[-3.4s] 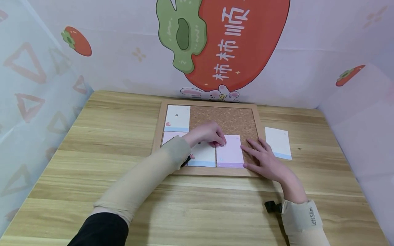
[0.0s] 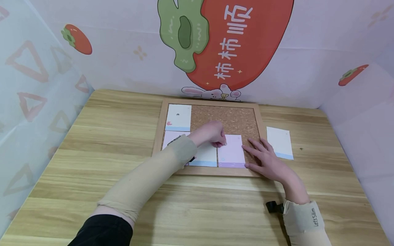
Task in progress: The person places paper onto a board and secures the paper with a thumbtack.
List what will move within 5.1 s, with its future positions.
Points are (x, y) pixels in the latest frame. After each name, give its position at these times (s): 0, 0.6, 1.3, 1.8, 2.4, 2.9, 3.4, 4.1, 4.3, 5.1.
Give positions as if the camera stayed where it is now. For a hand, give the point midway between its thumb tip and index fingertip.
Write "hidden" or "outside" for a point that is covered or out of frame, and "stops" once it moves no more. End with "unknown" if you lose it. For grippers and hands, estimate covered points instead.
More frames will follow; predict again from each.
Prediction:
left hand: (222, 144) (223, 145) (221, 145) (221, 142) (189, 129) (162, 123) (159, 124) stops

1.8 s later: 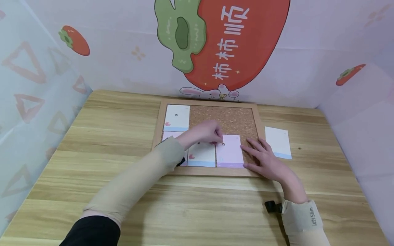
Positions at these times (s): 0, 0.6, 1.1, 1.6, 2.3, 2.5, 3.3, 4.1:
left hand: (219, 142) (187, 130) (161, 123) (158, 125) stops

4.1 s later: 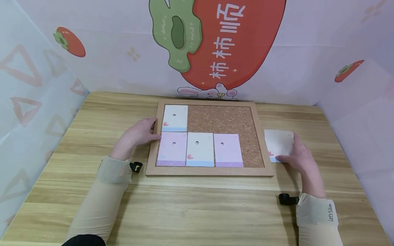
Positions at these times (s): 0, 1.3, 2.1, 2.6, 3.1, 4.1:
white note paper with blue border: (280, 146) (284, 132) (246, 121) (226, 119) (212, 116) (200, 117)
right hand: (285, 144) (290, 135) (253, 123) (233, 120) (218, 119) (206, 116)

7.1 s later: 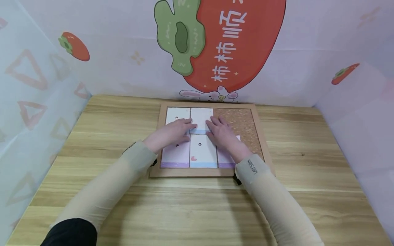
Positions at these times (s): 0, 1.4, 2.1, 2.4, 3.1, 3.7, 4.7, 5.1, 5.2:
small metal thumbtack: (303, 154) (303, 154) (303, 154) (303, 154) (302, 154) (297, 154) (260, 132) (243, 126) (238, 125)

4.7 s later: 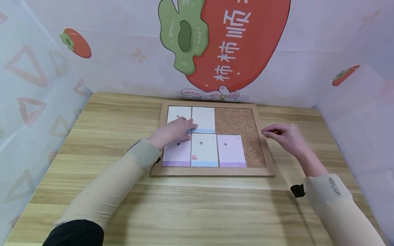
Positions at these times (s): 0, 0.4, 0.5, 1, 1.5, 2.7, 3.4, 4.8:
small metal thumbtack: (262, 132) (245, 126) (240, 125) (220, 125) (210, 127) stops
right hand: (261, 133) (244, 128) (239, 127) (219, 127) (207, 127) stops

